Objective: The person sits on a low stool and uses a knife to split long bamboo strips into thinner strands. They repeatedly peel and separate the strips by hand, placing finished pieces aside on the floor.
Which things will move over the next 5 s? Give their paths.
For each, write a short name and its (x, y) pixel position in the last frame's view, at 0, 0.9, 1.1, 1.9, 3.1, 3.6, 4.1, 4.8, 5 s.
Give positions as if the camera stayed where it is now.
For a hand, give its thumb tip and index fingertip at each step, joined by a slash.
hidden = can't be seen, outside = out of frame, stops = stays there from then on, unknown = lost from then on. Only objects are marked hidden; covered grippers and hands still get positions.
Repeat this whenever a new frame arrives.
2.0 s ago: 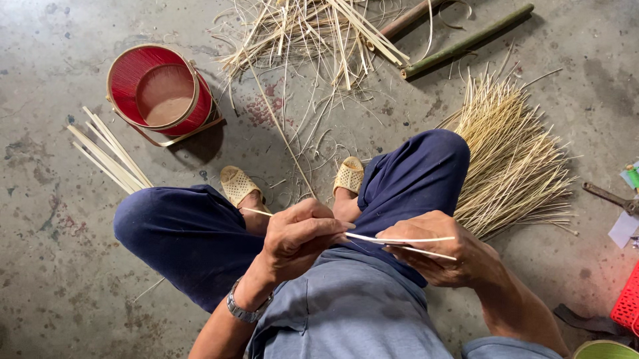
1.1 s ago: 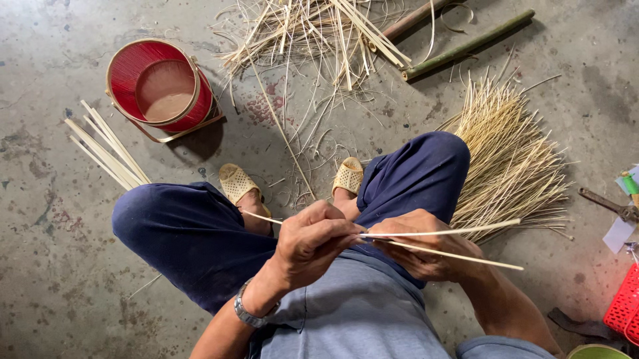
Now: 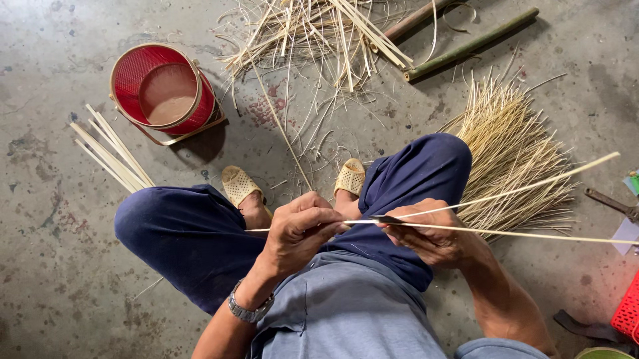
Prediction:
knife with wooden handle: (393, 221) (384, 212) (365, 218) (370, 219) (372, 215) (385, 213) (368, 216) (366, 210) (357, 211)
long thin bamboo strip: (424, 225) (441, 218) (440, 225) (444, 222) (458, 216) (468, 214) (469, 219) (473, 208) (478, 206)
left hand: (345, 230)/(343, 219) (346, 223)/(345, 214) (355, 223)/(354, 215) (351, 228)/(350, 217) (339, 226)/(338, 218) (331, 226)/(333, 214) (347, 227)/(347, 216) (336, 223)/(336, 216) (344, 223)/(342, 213)
right hand: (394, 236)/(380, 223) (380, 227)/(368, 220) (371, 231)/(364, 226) (371, 233)/(361, 225) (369, 230)/(357, 220) (379, 228)/(367, 218) (365, 230)/(351, 219) (361, 222)/(354, 221) (355, 224)/(348, 222)

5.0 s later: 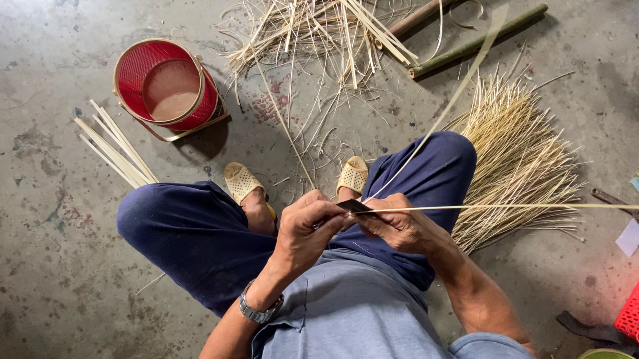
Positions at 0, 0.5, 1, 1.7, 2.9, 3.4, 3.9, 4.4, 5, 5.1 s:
knife with wooden handle: (360, 208) (356, 207) (385, 215) (387, 206) (368, 193) (364, 196) (379, 204) (412, 202) (522, 207) (531, 200)
long thin bamboo strip: (484, 206) (479, 191) (479, 158) (476, 118) (482, 154) (443, 104) (340, 103) (398, 79) (589, 127) (587, 128)
left hand: (347, 221)/(346, 211) (340, 217)/(340, 211) (339, 210)/(337, 207) (346, 207)/(351, 207) (337, 187)/(341, 189) (335, 185)/(340, 188) (341, 185)/(345, 180) (368, 172)/(377, 173) (311, 183)/(311, 186) (308, 186)/(309, 189)
right hand: (358, 222)/(351, 220) (355, 215)/(340, 215) (362, 205)/(352, 205) (363, 193)/(358, 198) (348, 202)/(345, 198) (346, 205)/(343, 202) (351, 187)/(351, 189) (386, 179)/(387, 178) (523, 171)/(527, 173) (535, 166)/(538, 168)

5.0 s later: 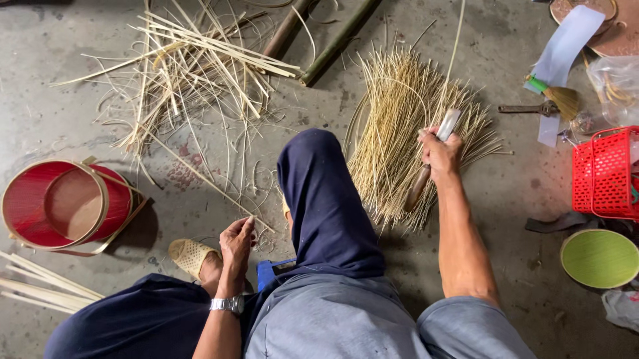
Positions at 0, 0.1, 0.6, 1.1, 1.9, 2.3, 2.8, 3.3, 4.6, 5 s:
knife with wooden handle: (434, 158) (439, 147) (474, 104) (396, 207) (296, 219) (285, 213) (280, 211) (291, 215) (284, 224) (288, 223)
long thin bamboo strip: (451, 65) (451, 65) (500, 45) hidden hidden hidden hidden hidden hidden hidden
long thin bamboo strip: (205, 179) (205, 179) (205, 179) (205, 179) (205, 179) (195, 176) (187, 168) (225, 179) (240, 171) (235, 168)
left hand: (251, 218)/(254, 219) (251, 221)/(254, 222) (254, 228)/(255, 230) (258, 224)/(259, 228) (249, 205)/(246, 210) (246, 207)/(242, 214) (239, 206)/(236, 208) (266, 213)/(264, 210) (22, 263)/(30, 231) (29, 261)/(39, 229)
right hand: (420, 125)/(424, 125) (428, 116)/(432, 117) (468, 68)/(476, 66) (381, 179)/(388, 186) (272, 198)/(265, 201) (270, 206)/(264, 208) (264, 205)/(260, 205) (260, 195)/(255, 186) (255, 217)/(254, 216) (263, 221)/(262, 219)

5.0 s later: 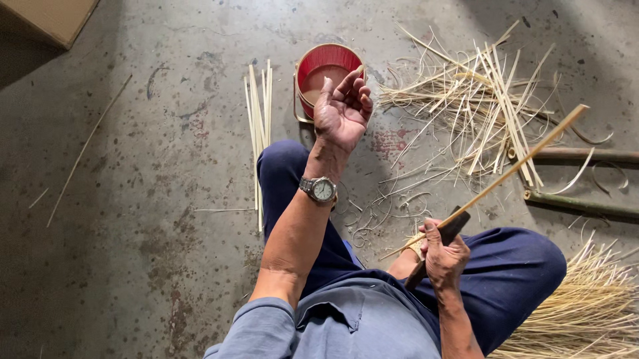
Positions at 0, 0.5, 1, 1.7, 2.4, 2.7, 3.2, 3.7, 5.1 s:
knife with wooden handle: (439, 245) (413, 246) (407, 249) (491, 291) (461, 286) (459, 286) (454, 304) (450, 305) (482, 298)
long thin bamboo strip: (494, 183) (444, 182) (433, 190) (458, 228) (446, 219) (445, 219) (445, 207) (446, 209) (463, 253)
left hand: (326, 78)/(355, 73) (392, 93)/(420, 89) (470, 140)/(476, 128) (450, 268)/(463, 249) (448, 274)/(460, 258) (447, 275)/(460, 259) (440, 287)/(452, 273) (441, 292)/(454, 277) (430, 266)/(439, 254)
right hand: (428, 222)/(426, 221) (403, 224)/(400, 224) (400, 229)/(402, 219) (481, 289)/(473, 271) (456, 294)/(455, 275) (456, 296)/(454, 274) (455, 312)/(458, 275) (453, 317)/(453, 289) (472, 294)/(473, 289)

